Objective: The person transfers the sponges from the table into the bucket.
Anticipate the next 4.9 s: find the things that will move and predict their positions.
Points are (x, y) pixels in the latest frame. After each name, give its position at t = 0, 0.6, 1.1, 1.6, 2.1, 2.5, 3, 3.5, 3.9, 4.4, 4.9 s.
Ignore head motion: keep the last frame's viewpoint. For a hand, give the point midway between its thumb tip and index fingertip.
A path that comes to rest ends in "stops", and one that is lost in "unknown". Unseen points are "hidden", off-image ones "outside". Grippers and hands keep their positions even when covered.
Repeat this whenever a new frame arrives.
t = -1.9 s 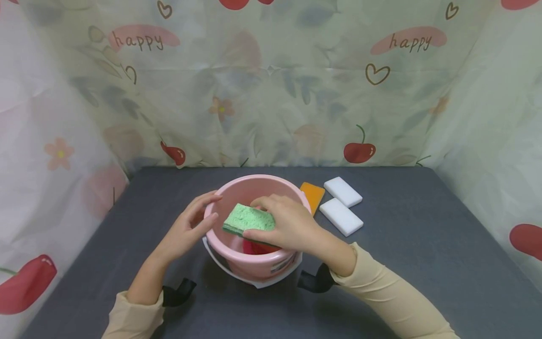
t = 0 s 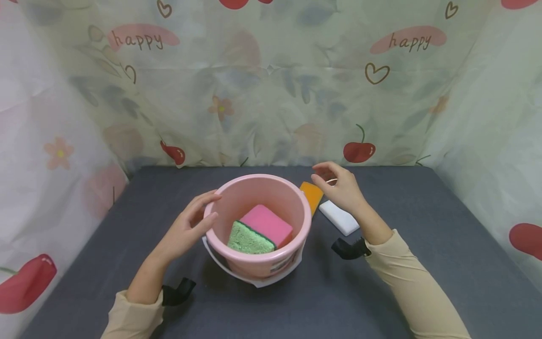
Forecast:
right hand: (311, 174) (308, 188) (307, 199) (306, 203) (307, 203) (308, 199) (308, 191) (305, 191) (302, 193) (303, 193) (307, 188)

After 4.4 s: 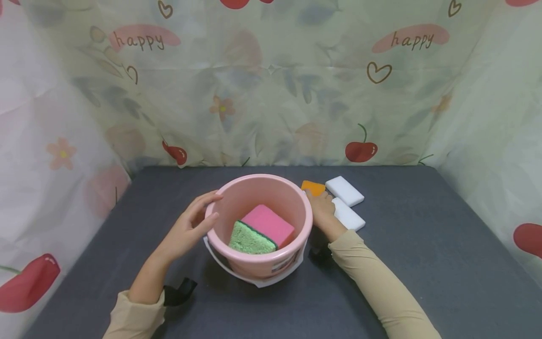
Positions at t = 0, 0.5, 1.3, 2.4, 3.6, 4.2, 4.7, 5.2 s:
orange sponge: (313, 190) (311, 187) (319, 179) (329, 174) (327, 165) (319, 167) (309, 172) (297, 181)
right hand: (305, 192) (308, 187) (317, 181) (329, 177) (327, 172) (318, 178) (310, 183) (301, 192)

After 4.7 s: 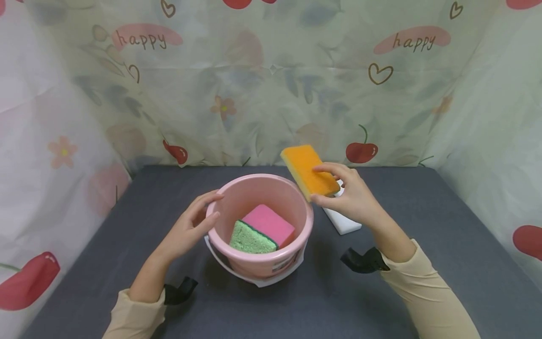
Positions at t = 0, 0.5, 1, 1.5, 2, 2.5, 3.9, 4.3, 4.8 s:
orange sponge: (310, 172) (298, 181) (287, 189) (278, 194) (271, 199) (269, 202) (269, 220) stops
right hand: (311, 183) (302, 192) (292, 200) (285, 204) (277, 209) (275, 214) (296, 198) (313, 188) (330, 189)

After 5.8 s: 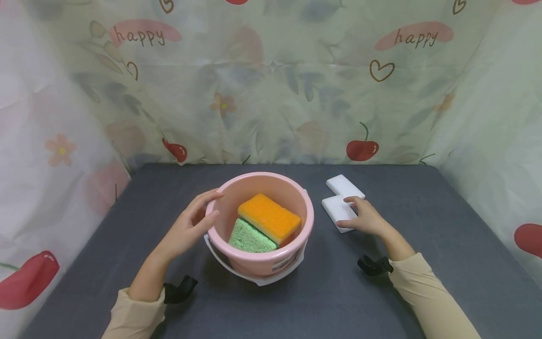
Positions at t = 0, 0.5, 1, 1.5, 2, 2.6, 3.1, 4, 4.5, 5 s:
white sponge: (340, 213) (340, 212) (339, 210) (338, 205) (337, 202) (336, 200) (336, 197) (335, 193) (336, 188) (330, 182)
right hand: (338, 209) (338, 214) (338, 211) (338, 207) (336, 205) (338, 202) (337, 202) (336, 202) (337, 198) (331, 194)

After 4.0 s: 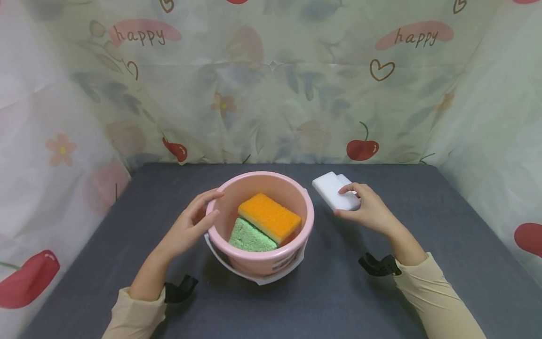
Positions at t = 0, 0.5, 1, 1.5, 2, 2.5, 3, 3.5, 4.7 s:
white sponge: (335, 192) (336, 188) (330, 182) (323, 183) (313, 187) (297, 195) (282, 204) (268, 212) (250, 221)
right hand: (337, 202) (337, 197) (332, 193) (325, 194) (318, 199) (304, 208) (289, 214) (276, 222) (256, 231)

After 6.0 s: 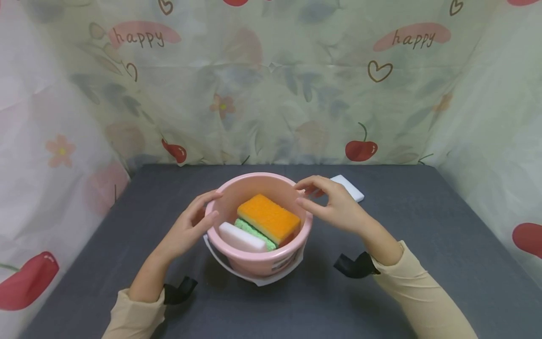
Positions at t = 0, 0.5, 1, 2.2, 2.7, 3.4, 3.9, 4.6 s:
white sponge: (349, 187) (349, 187) (349, 187) (345, 186) (343, 188) (345, 187) (342, 182) (336, 176)
right hand: (296, 196) (320, 179) (335, 178) (349, 189) (348, 192) (350, 191) (348, 187) (344, 183)

